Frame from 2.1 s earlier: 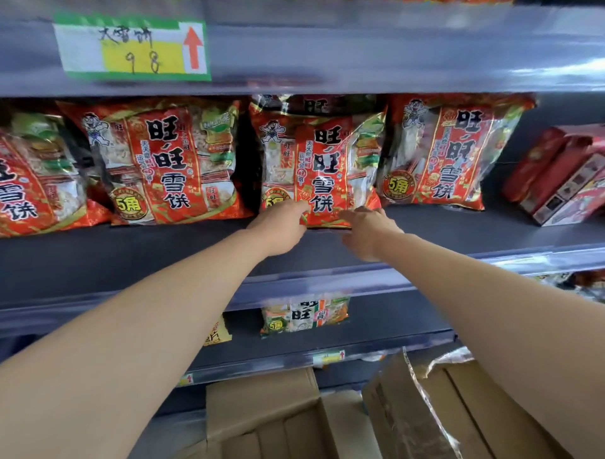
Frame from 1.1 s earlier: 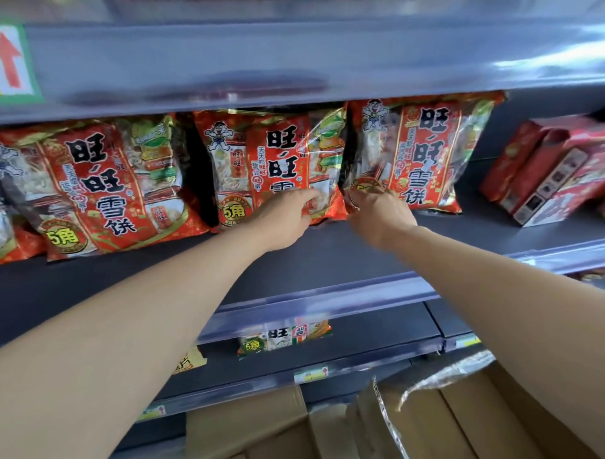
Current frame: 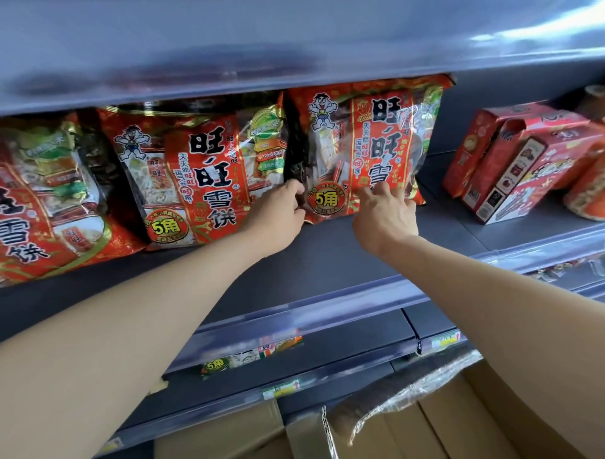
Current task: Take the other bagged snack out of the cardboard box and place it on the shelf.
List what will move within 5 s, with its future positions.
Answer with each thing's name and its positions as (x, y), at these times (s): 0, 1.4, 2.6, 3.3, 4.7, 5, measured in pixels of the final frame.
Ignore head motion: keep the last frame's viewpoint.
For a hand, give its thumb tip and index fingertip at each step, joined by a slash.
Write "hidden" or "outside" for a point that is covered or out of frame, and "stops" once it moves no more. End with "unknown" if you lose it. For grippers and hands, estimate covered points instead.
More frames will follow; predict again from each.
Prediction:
red rice cracker bag: (369, 147) (357, 186) stops

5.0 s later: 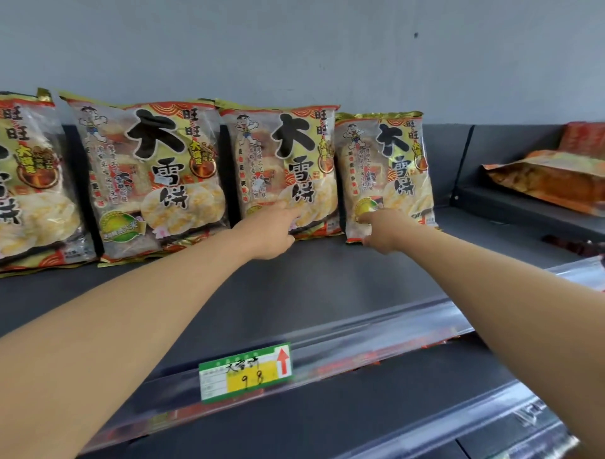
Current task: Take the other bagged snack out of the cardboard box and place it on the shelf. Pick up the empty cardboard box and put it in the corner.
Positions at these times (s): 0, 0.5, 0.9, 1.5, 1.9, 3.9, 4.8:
white and gold rice cracker bag: (386, 175) (384, 168) (388, 165) (403, 171) (403, 171) hidden hidden
left hand: (291, 233)/(300, 212) (291, 225)/(312, 189) (296, 224)/(313, 191) (279, 236)/(275, 216) (275, 293)/(279, 260) outside unknown
right hand: (368, 237)/(357, 216) (367, 230)/(353, 208) (365, 227)/(354, 209) (310, 232)/(301, 216) (319, 286)/(306, 257) outside unknown

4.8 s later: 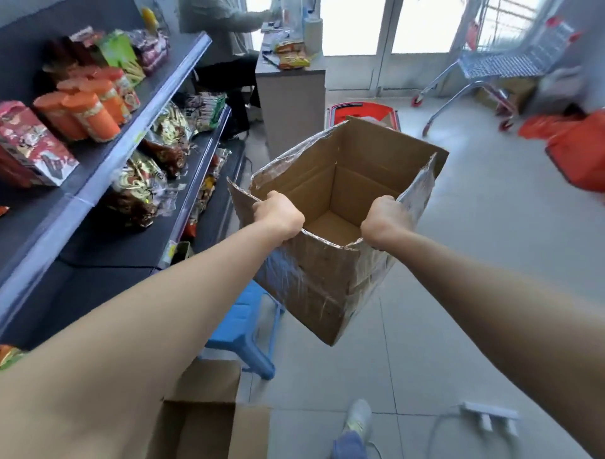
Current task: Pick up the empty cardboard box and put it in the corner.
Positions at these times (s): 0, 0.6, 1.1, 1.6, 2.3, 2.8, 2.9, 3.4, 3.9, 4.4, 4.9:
large taped cardboard box: (336, 222) (489, 159) (561, 116) outside outside outside outside outside outside stops
left hand: (289, 219)/(274, 209) (458, 133)/(442, 127) (541, 82)/(530, 78) (593, 50)/(581, 52) outside outside outside outside outside outside outside
right hand: (377, 222)/(389, 207) (546, 148)/(558, 143) outside outside outside outside outside outside outside outside outside

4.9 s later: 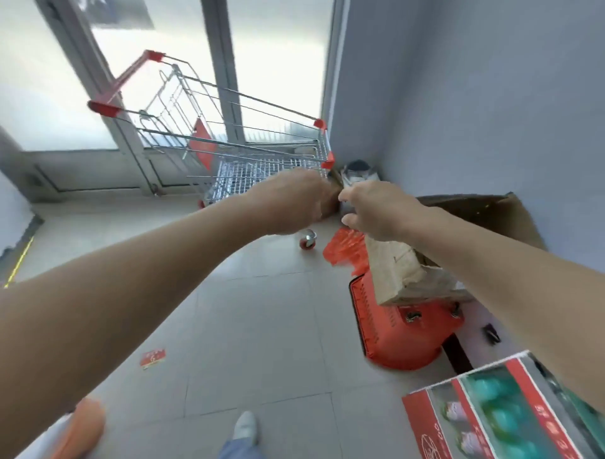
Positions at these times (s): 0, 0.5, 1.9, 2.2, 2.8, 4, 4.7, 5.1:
right hand: (343, 212)/(343, 202) outside unknown

